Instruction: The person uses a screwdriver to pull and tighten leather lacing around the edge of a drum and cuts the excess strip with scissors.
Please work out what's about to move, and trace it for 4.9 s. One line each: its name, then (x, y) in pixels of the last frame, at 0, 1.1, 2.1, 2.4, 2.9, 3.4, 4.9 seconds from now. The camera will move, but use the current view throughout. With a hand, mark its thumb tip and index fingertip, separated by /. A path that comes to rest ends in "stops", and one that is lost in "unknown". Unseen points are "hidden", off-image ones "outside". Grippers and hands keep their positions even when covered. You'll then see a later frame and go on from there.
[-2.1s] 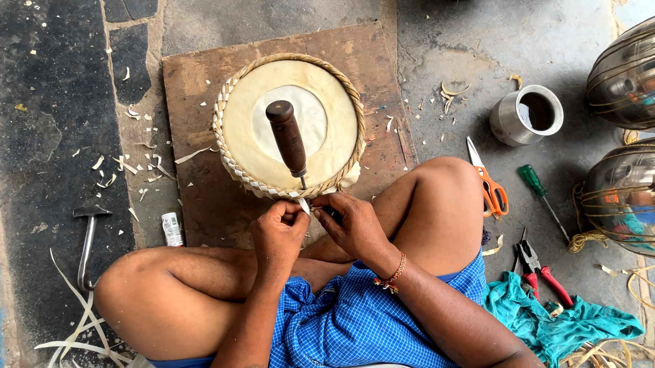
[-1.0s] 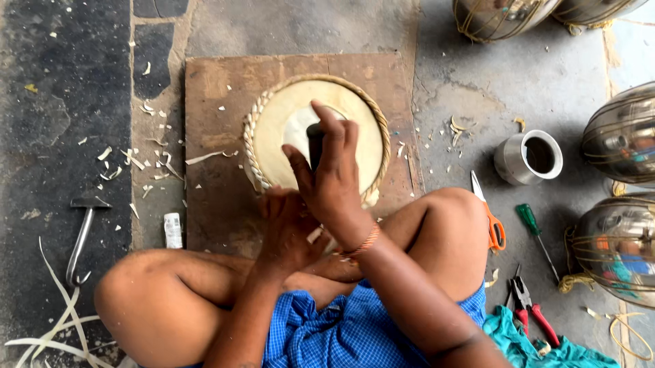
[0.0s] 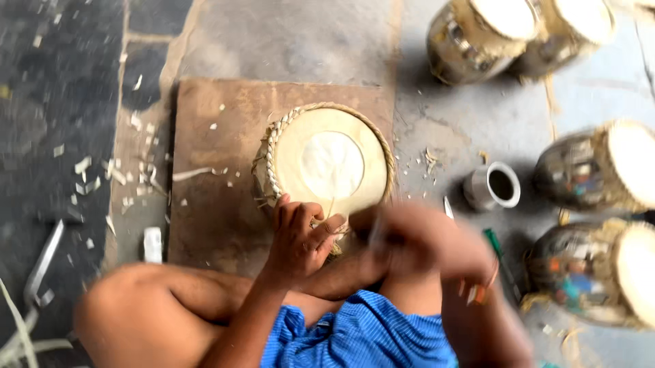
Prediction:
wooden-handled screwdriver (awl): (377, 227) (351, 244) (331, 243) (323, 256) (438, 277) (413, 184) (419, 236)
tabla drum with braided rim: (327, 169) (327, 164) (319, 165) (320, 169) (327, 165) (333, 158) (330, 155)
left hand: (330, 235)/(342, 215) (338, 230)/(333, 216) (340, 220)/(335, 207) (339, 211)/(336, 206) (343, 212)/(334, 189) (350, 226)/(342, 214) (347, 221)/(339, 209)
right hand: (375, 220)/(361, 210) (349, 208)/(355, 205) (348, 244)/(348, 233) (350, 265)/(344, 257) (420, 309)/(423, 280) (439, 173)/(453, 153) (427, 257)/(413, 228)

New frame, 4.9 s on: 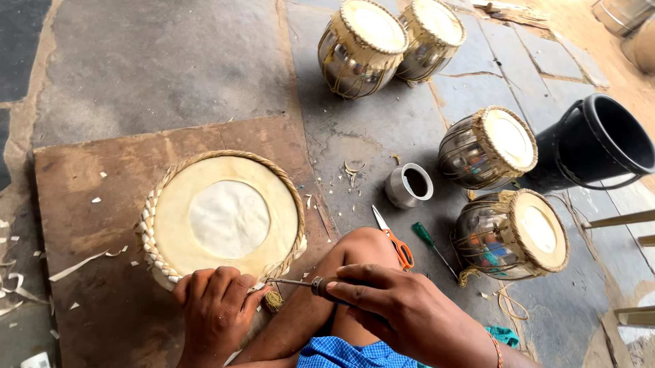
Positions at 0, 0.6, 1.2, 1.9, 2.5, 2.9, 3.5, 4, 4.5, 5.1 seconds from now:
wooden-handled screwdriver (awl): (336, 290) (342, 295) (327, 314) (305, 330) (295, 330) (296, 331) (299, 330) (296, 330) (295, 324) (298, 324)
tabla drum with braided rim: (225, 223) (231, 220) (218, 217) (205, 225) (209, 216) stops
pale leather lacing strip: (257, 286) (266, 283) (257, 279) (255, 278) (261, 265) stops
left hand: (265, 288)/(252, 279) (273, 287)/(260, 282) (269, 281)/(254, 279) (264, 276)/(253, 273) (263, 255)/(257, 255) (261, 262)/(267, 256) (255, 265)/(254, 259) (253, 266)/(249, 261) (255, 261)/(249, 257) (258, 260)/(254, 249)
right hand: (348, 313)/(326, 288) (355, 311)/(327, 284) (332, 333)/(323, 301) (316, 322)/(288, 304) (304, 329)/(286, 300) stops

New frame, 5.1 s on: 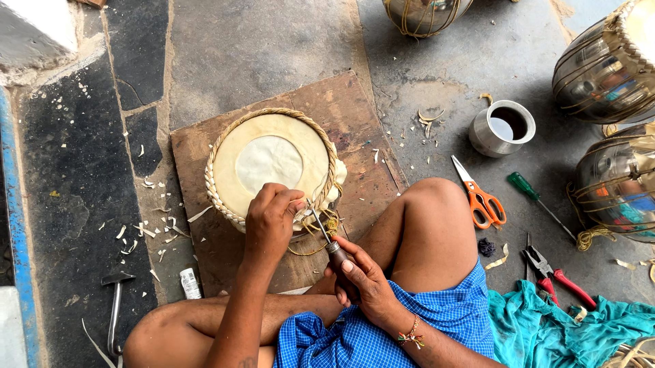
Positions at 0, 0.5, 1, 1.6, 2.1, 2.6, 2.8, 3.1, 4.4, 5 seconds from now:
wooden-handled screwdriver (awl): (338, 258) (339, 256) (339, 250) (360, 288) (340, 286) (340, 286) (340, 286) (340, 286) (337, 229) (349, 228)
tabla drum with braided rim: (271, 169) (271, 169) (271, 169) (273, 168) (272, 169) (271, 171) (269, 172) (270, 172) (255, 171) (242, 171)
pale leather lacing strip: (306, 210) (309, 210) (316, 209) (302, 219) (304, 220) (319, 217) (315, 224) (323, 225) (312, 223) (308, 220)
left hand: (304, 204)/(300, 195) (312, 219)/(305, 199) (316, 219)/(314, 199) (299, 227)/(302, 209) (300, 228)/(305, 210) (306, 233)/(304, 212) (307, 232)/(303, 216) (301, 230)/(298, 220) (310, 224)/(304, 222) (306, 221)/(301, 218)
right hand: (347, 263)/(336, 238) (346, 263)/(338, 238) (332, 262)/(336, 223) (350, 303)/(335, 297) (311, 226)/(312, 217) (331, 214)/(341, 215) (324, 221)/(337, 228) (337, 244)/(343, 245) (374, 248)/(349, 219) (373, 241)/(362, 220)

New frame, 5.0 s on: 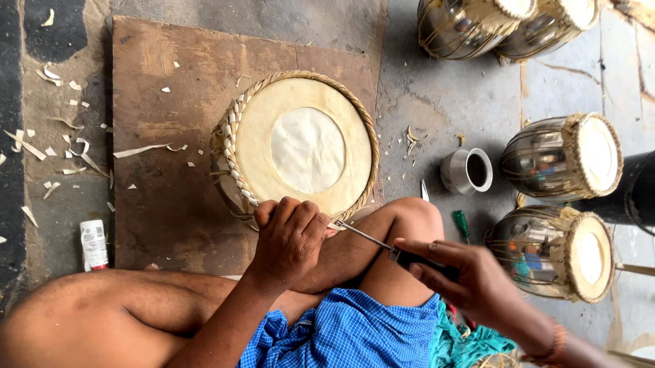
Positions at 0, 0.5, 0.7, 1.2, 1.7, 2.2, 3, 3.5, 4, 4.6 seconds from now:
wooden-handled screwdriver (awl): (406, 259) (392, 271) (384, 265) (353, 278) (339, 281) (342, 273) (339, 262) (337, 260) stops
tabla drum with braided rim: (299, 150) (303, 154) (303, 146) (315, 156) (322, 161) stops
pale leather lacing strip: (335, 226) (331, 224) (329, 217) (331, 220) (331, 207) (342, 202) (339, 201) (341, 200) (341, 200) (340, 207)
left hand: (331, 226)/(326, 220) (331, 223)/(325, 219) (331, 222)/(325, 216) (339, 222)/(334, 215) (327, 202)/(332, 192) (349, 202)/(345, 194) (341, 196)/(334, 190) (338, 194)/(333, 197) (343, 196)/(336, 193) (344, 191)/(339, 184)
right hand: (409, 272)/(394, 243) (397, 272)/(383, 245) (389, 272)/(377, 242) (351, 277)/(341, 249) (328, 279)/(319, 258) (330, 271)/(322, 250) (326, 264)/(322, 242) (321, 263)/(324, 239) stops

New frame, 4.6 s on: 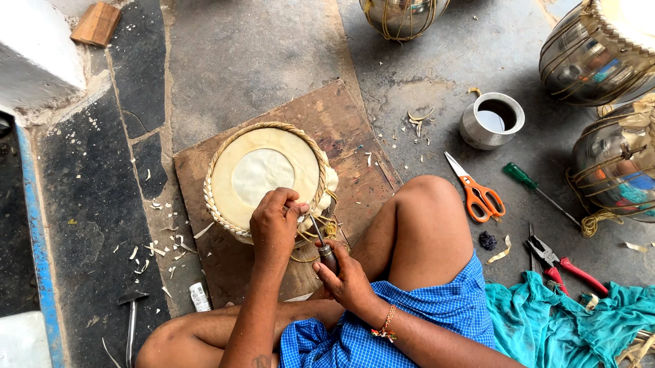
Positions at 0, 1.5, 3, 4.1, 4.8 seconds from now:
wooden-handled screwdriver (awl): (326, 258) (347, 297) stops
pale leather lacing strip: (304, 215) (304, 231) (301, 228) (311, 243) (306, 244)
left hand: (301, 202)/(295, 198) (297, 232)/(296, 224) (300, 225)/(294, 227) (298, 249)/(295, 228) (298, 248)/(294, 234)
right hand: (315, 265)/(317, 244) (336, 259)/(327, 247) (308, 237)/(303, 228) (319, 247)/(323, 260) (317, 243)/(325, 256)

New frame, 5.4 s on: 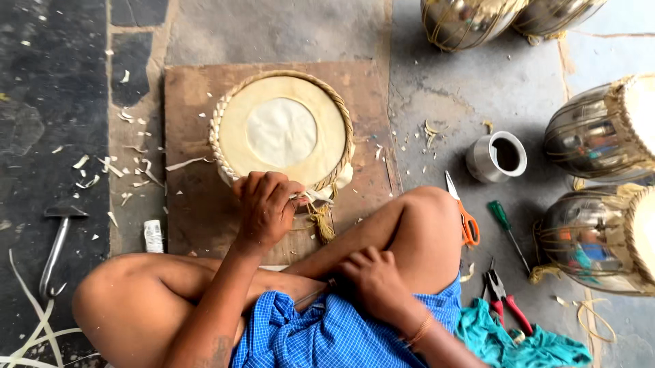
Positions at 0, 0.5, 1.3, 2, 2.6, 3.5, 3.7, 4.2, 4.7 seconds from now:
wooden-handled screwdriver (awl): (340, 280) (360, 229) (351, 192) (332, 216) (341, 240) (348, 250) stops
tabla drum with braided rim: (281, 141) (292, 189) (285, 179) (288, 181) (292, 197) (291, 193) (290, 190) (286, 185) (283, 184)
pale leather lacing strip: (305, 195) (292, 146) (288, 154) (297, 157) (306, 190) (321, 199) (317, 201) stops
left hand: (306, 202)/(302, 193) (295, 149)/(283, 151) (317, 166)/(284, 149) (303, 159)/(291, 154) (309, 188)/(306, 187) (320, 204)/(316, 195) (318, 206)/(314, 194) (312, 198)/(313, 191) (309, 200)/(305, 198)
right hand: (349, 287)/(341, 271) (362, 245)/(361, 210) (352, 207)/(348, 177) (322, 225)/(327, 199) (347, 203)/(336, 207) (324, 208)/(324, 199) (324, 204)/(325, 197) stops

